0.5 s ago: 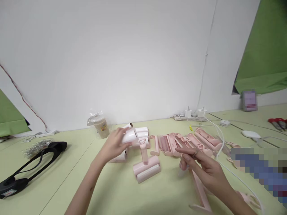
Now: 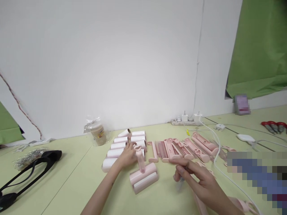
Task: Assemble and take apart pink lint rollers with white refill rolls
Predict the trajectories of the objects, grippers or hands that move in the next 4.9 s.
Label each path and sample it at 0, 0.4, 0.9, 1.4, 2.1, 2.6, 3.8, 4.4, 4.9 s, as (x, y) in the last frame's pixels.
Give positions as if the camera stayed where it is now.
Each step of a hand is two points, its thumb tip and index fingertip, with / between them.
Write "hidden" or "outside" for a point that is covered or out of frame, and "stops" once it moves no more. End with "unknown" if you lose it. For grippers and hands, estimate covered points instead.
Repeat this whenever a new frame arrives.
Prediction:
pink roller frame: (200, 204) (196, 195) (170, 205) (164, 181) (164, 183) (168, 148) (163, 150) stops
clear roller handle: (214, 198) (212, 197) (194, 190) (174, 183) (173, 178) (196, 180) hidden hidden hidden
thin metal pry tool: hidden hidden hidden (196, 168) (181, 172) hidden hidden hidden hidden
left hand: (138, 156)/(141, 147) outside/(180, 213) (164, 192)/(166, 189) (168, 173)/(177, 185) (177, 185)/(171, 177) (170, 139)/(164, 136) unknown
right hand: (180, 166)/(170, 160) (214, 196)/(206, 187) outside (180, 195)/(165, 190) (182, 174)/(173, 164) (199, 150)/(192, 152) unknown

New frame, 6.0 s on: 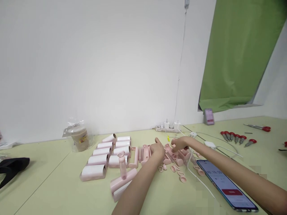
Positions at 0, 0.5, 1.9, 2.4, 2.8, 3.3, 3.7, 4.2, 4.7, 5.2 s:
white refill roll: (120, 192) (132, 185) outside outside outside (168, 209) (167, 196) (156, 195) (131, 193) (127, 190)
pink roller frame: (123, 180) (125, 179) (136, 214) outside outside (171, 210) (171, 198) (171, 198) (169, 205) (169, 205)
clear roller handle: (123, 168) hidden outside outside outside hidden hidden hidden hidden hidden
thin metal pry tool: hidden hidden (202, 198) (142, 193) (139, 192) (168, 184) (173, 181) (176, 175) (156, 174) (150, 170)
left hand: (164, 146)/(160, 143) (133, 181)/(129, 175) (142, 203)/(141, 190) (143, 200)/(139, 191) (144, 202)/(142, 192) (169, 186)/(160, 184) (171, 182)/(162, 176) (163, 183)/(151, 178) (131, 170)/(133, 171) (138, 169)/(131, 169)
right hand: (172, 149)/(172, 147) (164, 155)/(168, 159) (189, 196)/(184, 185) (157, 201)/(148, 190) (161, 203)/(148, 193) (186, 201)/(174, 186) (183, 194)/(177, 181) (168, 173)/(166, 172) (159, 178)/(154, 175) (157, 176)/(153, 172)

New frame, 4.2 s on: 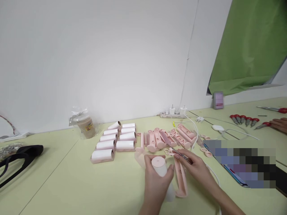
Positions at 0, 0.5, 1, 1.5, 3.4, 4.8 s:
white refill roll: (161, 173) (138, 172) (132, 169) (148, 142) (125, 150) (122, 151)
pink roller frame: (180, 177) (179, 182) (179, 182) (179, 182) (178, 178) hidden
translucent pink roller cover: (141, 158) (141, 158) (141, 158) (141, 158) (128, 155) (120, 157)
thin metal pry tool: (183, 156) (163, 156) (157, 152) (158, 127) (209, 172) hidden
left hand: (171, 163)/(158, 159) (138, 153)/(140, 154) (144, 152)/(138, 152) (153, 143)/(148, 132) (134, 155)/(130, 141) unknown
right hand: (175, 155)/(173, 153) (166, 159)/(161, 157) (164, 157)/(160, 154) (157, 134)/(154, 129) (209, 176)/(201, 167) unknown

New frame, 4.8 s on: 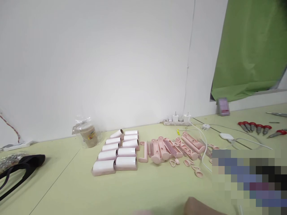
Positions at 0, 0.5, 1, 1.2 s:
pink roller frame: hidden (124, 162) (146, 146) (152, 150)
clear roller handle: hidden (189, 159) (176, 186) (172, 194)

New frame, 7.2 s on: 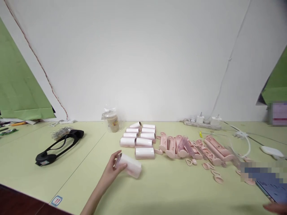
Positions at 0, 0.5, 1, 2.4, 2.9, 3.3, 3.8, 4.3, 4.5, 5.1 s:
white refill roll: (129, 165) (170, 163) (169, 164) (196, 167) (178, 179) (166, 176) (162, 171) (165, 176) (169, 185) (162, 172)
translucent pink roller cover: (128, 170) (169, 168) (170, 170) (168, 165) (172, 162) stops
round pink end cap: hidden hidden hidden (185, 165) (178, 166) (173, 166) (167, 162) (171, 169) (179, 183) (168, 164)
round pink end cap: hidden hidden hidden hidden hidden hidden hidden (175, 157) (171, 162) (158, 153)
white charging cable: hidden hidden (247, 197) (233, 179) stops
left hand: (125, 161)/(122, 151) (162, 151)/(163, 144) (167, 147)/(168, 153) (159, 171)/(155, 157) (182, 171)/(175, 158) (162, 156)/(168, 159) (157, 155)/(163, 157) (165, 159)/(168, 161) (175, 170)/(171, 162) (158, 153)/(165, 157)

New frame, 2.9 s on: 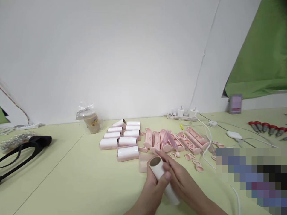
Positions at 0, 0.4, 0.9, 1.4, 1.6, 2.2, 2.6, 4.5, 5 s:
white refill roll: (164, 180) (151, 178) (147, 172) (150, 178) (155, 188) (147, 174) (147, 163) hidden (149, 144)
pink roller frame: (148, 138) (148, 138) (148, 138) (148, 138) (148, 138) (148, 138) (148, 138) (160, 139) (158, 144)
round pink end cap: (164, 164) (158, 165) (152, 162) (156, 169) (164, 184) (153, 164) (164, 166) hidden (155, 159)
round pink end cap: hidden hidden hidden (160, 155) (156, 161) (142, 153) hidden hidden hidden
left hand: (168, 171)/(160, 156) (147, 156)/(153, 158) (141, 155)/(148, 156) (150, 159)/(153, 159) (160, 170)/(156, 161) (142, 153)/(150, 155) (143, 147)/(150, 150) unknown
right hand: (162, 165)/(155, 151) (184, 127)/(184, 133) (180, 132)/(180, 130) (161, 156)/(156, 150) (162, 162)/(154, 156) (158, 179)/(156, 169) (167, 168)/(166, 162) (158, 127)/(149, 132) (156, 132)/(155, 137)

